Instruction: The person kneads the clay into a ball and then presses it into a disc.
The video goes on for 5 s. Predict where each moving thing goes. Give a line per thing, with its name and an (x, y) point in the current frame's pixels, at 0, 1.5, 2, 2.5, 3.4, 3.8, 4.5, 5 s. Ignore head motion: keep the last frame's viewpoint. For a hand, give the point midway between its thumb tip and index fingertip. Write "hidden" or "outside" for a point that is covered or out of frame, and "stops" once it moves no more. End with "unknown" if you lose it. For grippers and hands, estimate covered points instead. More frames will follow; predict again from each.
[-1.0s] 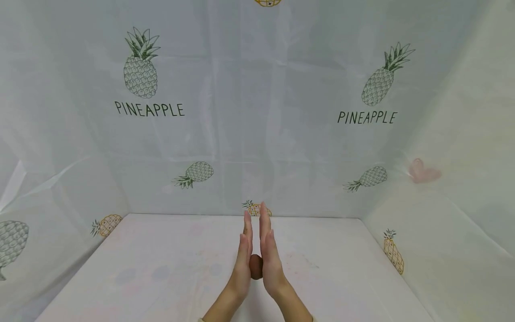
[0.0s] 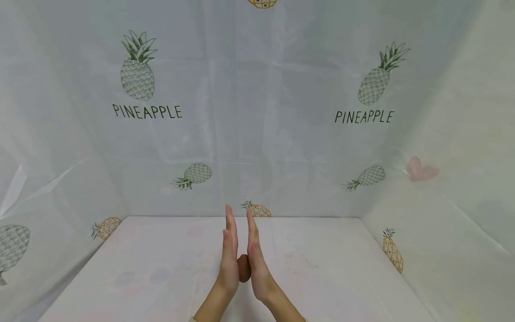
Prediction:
brown clay ball: (244, 268) (245, 269) (256, 267) (254, 268) (252, 272) (260, 270) (240, 267) (252, 266)
left hand: (226, 220) (227, 221) (242, 225) (240, 224) (233, 226) (246, 229) (220, 216) (236, 223)
right hand: (255, 225) (256, 224) (270, 217) (265, 219) (264, 225) (272, 218) (251, 225) (264, 221)

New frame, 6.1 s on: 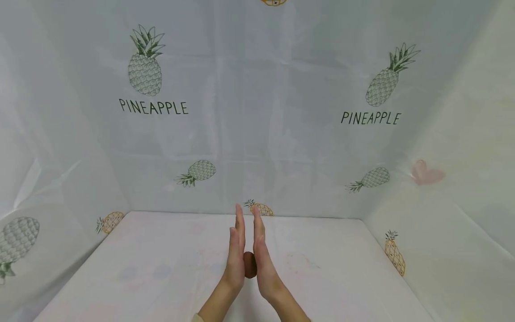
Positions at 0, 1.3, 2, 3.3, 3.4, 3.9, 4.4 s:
brown clay ball: (249, 265) (254, 265) (255, 266) (263, 266) (260, 266) (243, 268) (256, 266)
left hand: (235, 219) (238, 220) (242, 222) (250, 226) (245, 225) (219, 216) (240, 222)
right hand: (260, 223) (268, 221) (266, 219) (280, 214) (275, 215) (255, 226) (273, 218)

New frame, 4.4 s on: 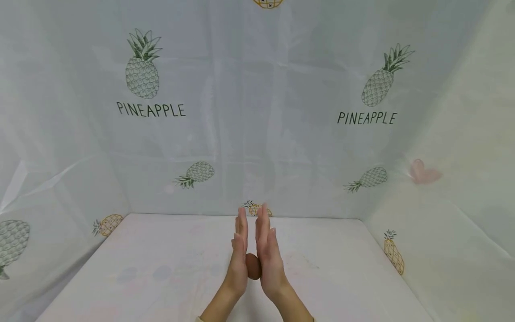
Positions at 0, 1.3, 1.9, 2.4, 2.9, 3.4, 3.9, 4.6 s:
brown clay ball: (253, 267) (260, 268) (258, 267) (244, 267) (264, 266) (245, 266) (254, 266) (252, 264)
left hand: (237, 222) (249, 227) (245, 226) (225, 218) (252, 228) (227, 218) (239, 221) (238, 222)
right hand: (270, 218) (281, 214) (269, 217) (260, 222) (283, 214) (256, 224) (269, 220) (265, 218)

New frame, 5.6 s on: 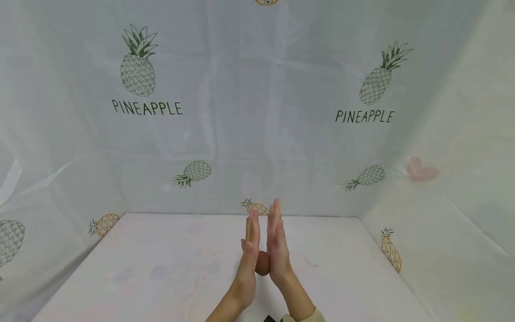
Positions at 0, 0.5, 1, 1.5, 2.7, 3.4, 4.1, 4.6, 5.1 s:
brown clay ball: (262, 263) (244, 263) (259, 261) (247, 262) (239, 262) (257, 264) (245, 264) (257, 264) (240, 264)
left hand: (250, 228) (226, 216) (246, 226) (229, 219) (221, 215) (243, 225) (229, 219) (244, 228) (220, 216)
right hand: (280, 211) (259, 219) (278, 211) (258, 218) (250, 222) (269, 213) (258, 220) (271, 214) (255, 221)

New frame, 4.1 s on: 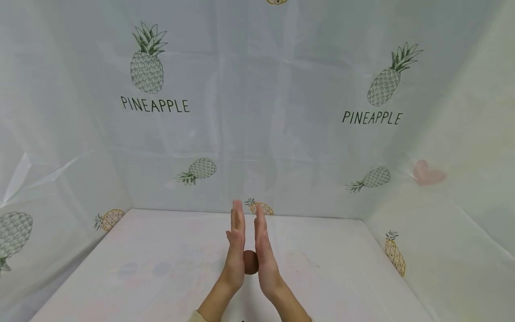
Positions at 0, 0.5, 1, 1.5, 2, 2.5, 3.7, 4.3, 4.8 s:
brown clay ball: (250, 262) (262, 262) (245, 262) (265, 263) (252, 262) (259, 261) (253, 261) (279, 249) hidden
left hand: (235, 217) (250, 227) (226, 215) (251, 226) (235, 219) (243, 223) (232, 221) (230, 215) (241, 232)
right hand: (264, 219) (277, 213) (260, 220) (283, 212) (263, 219) (276, 215) (267, 216) (280, 209) (280, 225)

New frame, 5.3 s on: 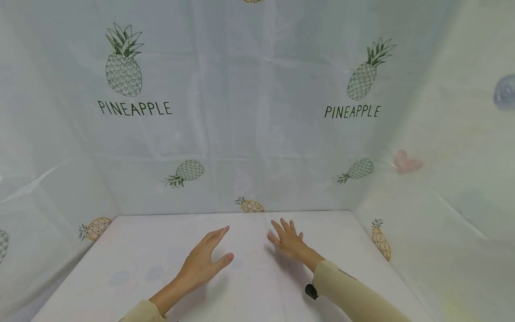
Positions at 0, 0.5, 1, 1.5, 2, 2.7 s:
right hand: (271, 230) (270, 239) stops

